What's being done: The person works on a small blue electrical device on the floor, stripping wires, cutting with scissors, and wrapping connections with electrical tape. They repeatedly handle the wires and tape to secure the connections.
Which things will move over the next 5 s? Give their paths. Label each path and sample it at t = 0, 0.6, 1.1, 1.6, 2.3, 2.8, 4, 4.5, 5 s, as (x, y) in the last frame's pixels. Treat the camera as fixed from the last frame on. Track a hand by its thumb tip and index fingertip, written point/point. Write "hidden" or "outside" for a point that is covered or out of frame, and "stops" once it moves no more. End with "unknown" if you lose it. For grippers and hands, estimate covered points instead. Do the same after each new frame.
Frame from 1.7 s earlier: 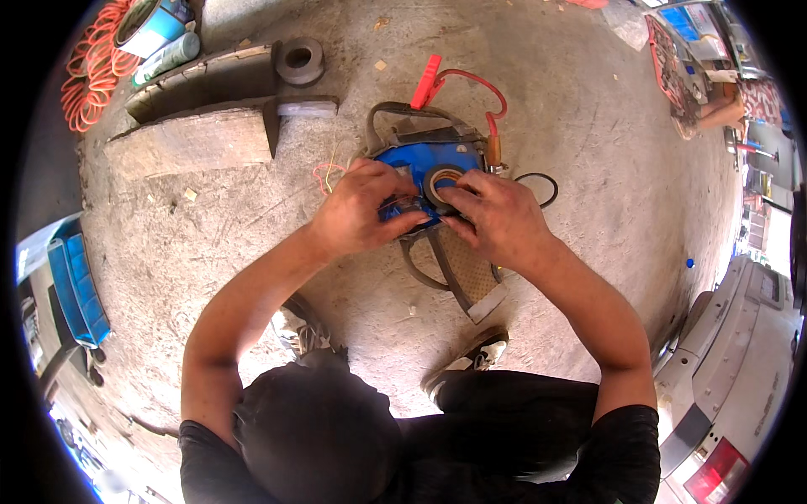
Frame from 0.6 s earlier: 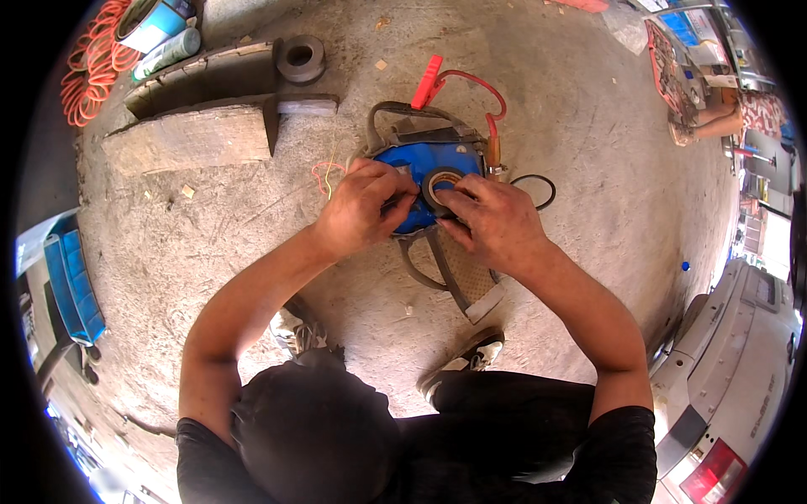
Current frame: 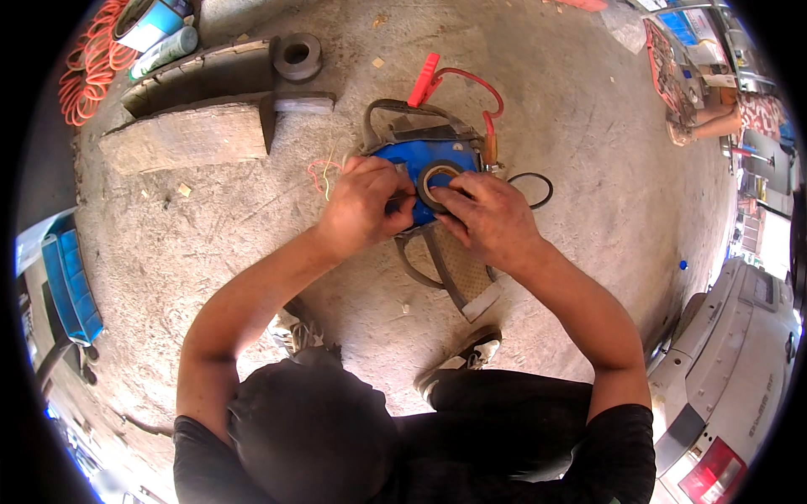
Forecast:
black electrical tape roll: (440, 184) (430, 174) (417, 168) (400, 163) (396, 162) (392, 164) (401, 229) (404, 234) (431, 211)
thin orange wires with black connector: (343, 184) (342, 182) (342, 183) (339, 175) (333, 173) (362, 205) (379, 207) (406, 205) (334, 172)
left hand: (403, 203)/(406, 192) (400, 207)/(402, 196) (404, 205)/(402, 198) (396, 203)/(394, 195) (371, 218)/(391, 204) (360, 185)/(380, 148) (396, 193)/(396, 185) (399, 204)/(402, 194) (393, 193)/(400, 186)
right hand: (447, 219)/(437, 193) (446, 204)/(437, 191) (432, 194)/(432, 180) (417, 204)/(421, 193) (408, 202)/(413, 192) (413, 194)/(420, 185) (416, 199)/(421, 189) (424, 208)/(435, 203) (434, 208)/(446, 187)

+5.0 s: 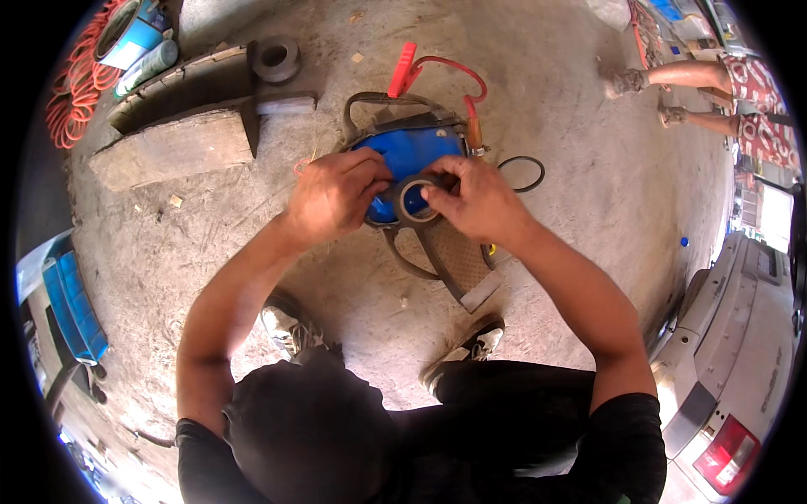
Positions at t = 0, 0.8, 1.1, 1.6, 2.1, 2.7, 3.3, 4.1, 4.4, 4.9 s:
black electrical tape roll: (417, 200) (419, 163) (418, 164) (417, 166) (418, 169) (428, 164) (429, 161) (431, 168) (425, 167) (416, 161)
thin orange wires with black connector: (315, 169) (324, 178) (316, 171) (314, 171) (316, 172) (316, 174) (402, 182) (312, 169) stops
left hand: (377, 185)/(383, 177) (384, 196)/(380, 182) (381, 193)/(384, 183) (380, 183)/(382, 173) (383, 186)/(372, 170) (391, 193)/(393, 172) (392, 183)/(391, 158) (391, 184)/(389, 168) (387, 184)/(388, 175) (389, 186)/(384, 178)
right hand: (420, 197)/(432, 175) (418, 153)/(427, 137) (416, 154)/(426, 137) (416, 158)/(424, 135) (410, 190)/(403, 148) (414, 186)/(415, 147) (414, 183)/(419, 142) (416, 182)/(428, 159) (422, 189)/(427, 170) (495, 260)/(508, 255)

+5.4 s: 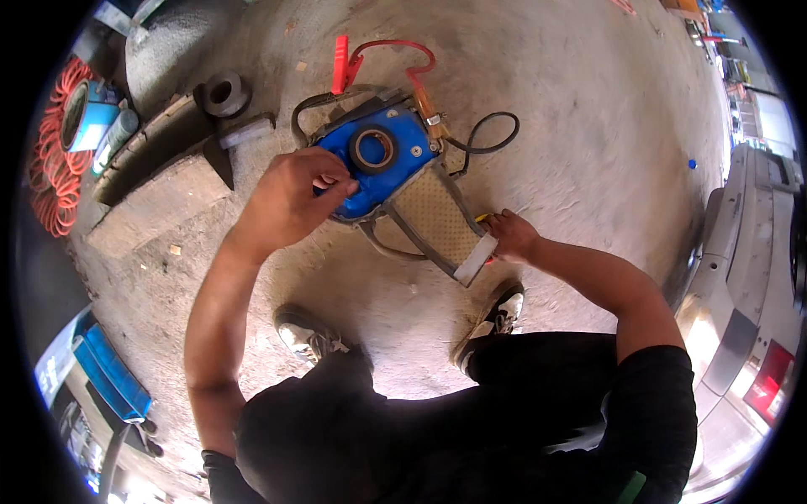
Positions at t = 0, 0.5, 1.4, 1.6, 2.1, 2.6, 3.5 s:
black electrical tape roll: (373, 149) (371, 149) (389, 129) (388, 131) (387, 126) (395, 133) (231, 270)
red and yellow scissors: (484, 224) (492, 264) (453, 215) (432, 201) (421, 178) (416, 174) (528, 220)
thin orange wires with black connector: (330, 188) (307, 209) stops
left hand: (348, 182)/(342, 177) (340, 156)/(357, 144) (352, 148)/(369, 132) (351, 147)/(374, 131) (348, 126)/(370, 118) (357, 124)/(374, 116) (242, 289)/(235, 281)
right hand: (487, 252)/(482, 228) (503, 280)/(498, 256) (445, 254)/(466, 242) (427, 229)/(448, 234) (414, 204)/(426, 206) (397, 193)/(424, 210) (529, 243)/(537, 220)

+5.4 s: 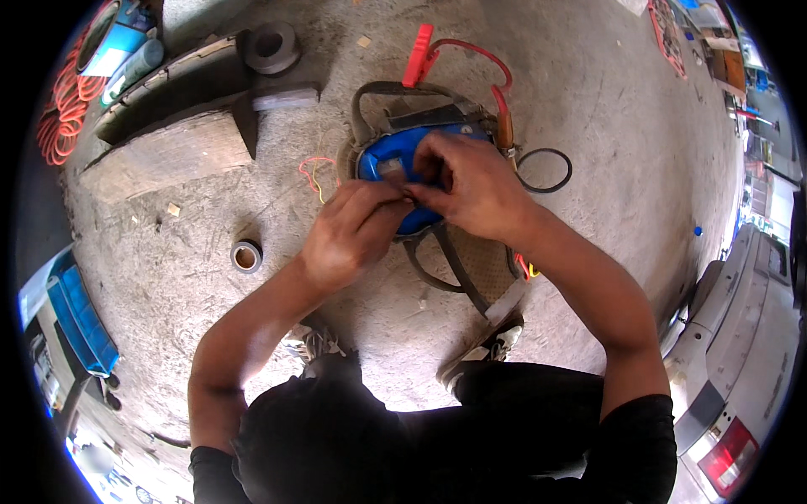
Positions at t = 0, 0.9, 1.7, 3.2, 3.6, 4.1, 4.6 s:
thin orange wires with black connector: (324, 186) (323, 182) (406, 183) (323, 185) (359, 209) (368, 205) (374, 205)
left hand: (394, 216)/(402, 205) (398, 201)/(387, 209) (401, 187)/(392, 168) (398, 203)/(410, 183) (344, 210)/(363, 186) (369, 213)/(366, 207) (367, 214)/(363, 210)
right hand: (414, 189)/(423, 170) (426, 207)/(421, 192) (431, 175)/(431, 169) (420, 189)/(420, 176) (414, 194)/(413, 172) (423, 184)/(420, 176) (439, 203)/(438, 189)

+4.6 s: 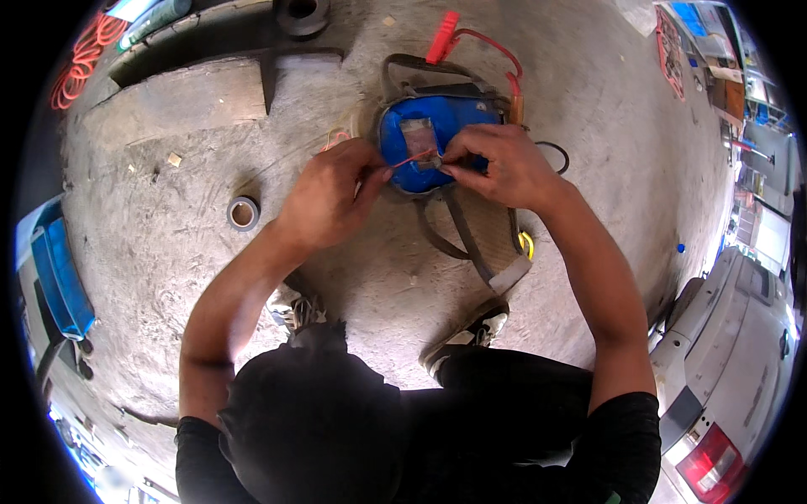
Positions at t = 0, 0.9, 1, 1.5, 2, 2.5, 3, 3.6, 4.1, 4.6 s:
red and yellow scissors: (525, 243) (525, 243) (525, 243) (525, 243) (519, 245) (516, 246) (514, 243) (459, 227) (442, 218) (443, 220)
thin orange wires with black connector: (386, 168) (388, 169) (386, 169) (386, 168) (391, 158) (387, 155) (394, 153) (393, 149) (396, 156) (400, 155)
left hand: (380, 173)/(377, 169) (381, 174)/(379, 167) (381, 174)/(379, 167) (382, 175)/(380, 167) (393, 165)/(385, 164) (383, 158)/(370, 157) (389, 153)/(381, 153) (389, 149)/(377, 153) (394, 159)/(378, 163) (402, 157)/(389, 164)
right hand: (449, 171)/(450, 158) (447, 165)/(456, 160) (445, 165)/(454, 159) (448, 174)/(455, 159) (454, 244)/(454, 231) (507, 266)/(522, 246) (505, 260)/(515, 250) (493, 220)/(442, 268) (473, 194)/(424, 262) (482, 198)/(430, 263)

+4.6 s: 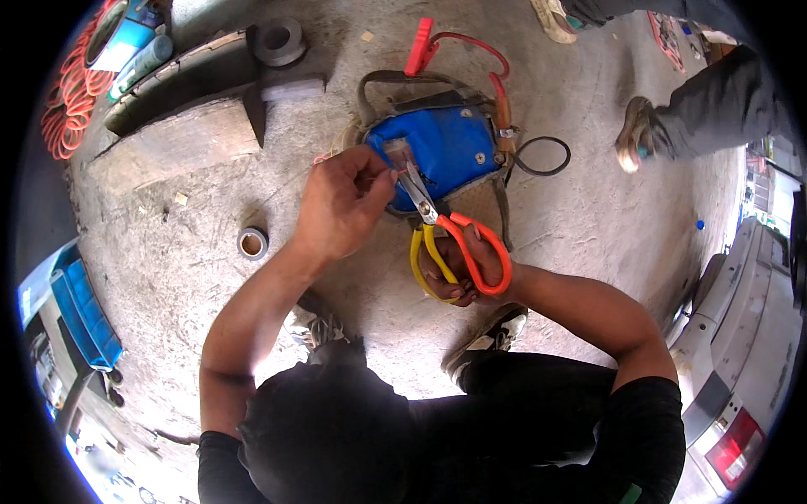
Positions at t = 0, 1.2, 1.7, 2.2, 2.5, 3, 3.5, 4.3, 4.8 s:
black electrical tape roll: (252, 242) (252, 242) (252, 242) (300, 264) (363, 290) (380, 249) (376, 246) (421, 320) (422, 261)
red and yellow scissors: (443, 233) (442, 327) (441, 288) (426, 283) stops
thin orange wires with black connector: (390, 175) (211, 205) (133, 206) stops
left hand: (391, 176)/(380, 185) (188, 184)/(193, 186) (265, 256)/(250, 243) (285, 305)/(297, 280) (302, 280)/(341, 284) (343, 289)/(328, 253) (334, 266)/(330, 253) (286, 254)/(284, 243) (383, 317)/(366, 283)
right hand: (476, 209)/(433, 278) (448, 352)/(430, 320) (453, 302)/(453, 276) (401, 345)/(388, 322) (396, 265)/(378, 220) (408, 232)/(391, 224) (410, 232)/(400, 228) (425, 289)/(414, 273) (440, 241)/(429, 242)

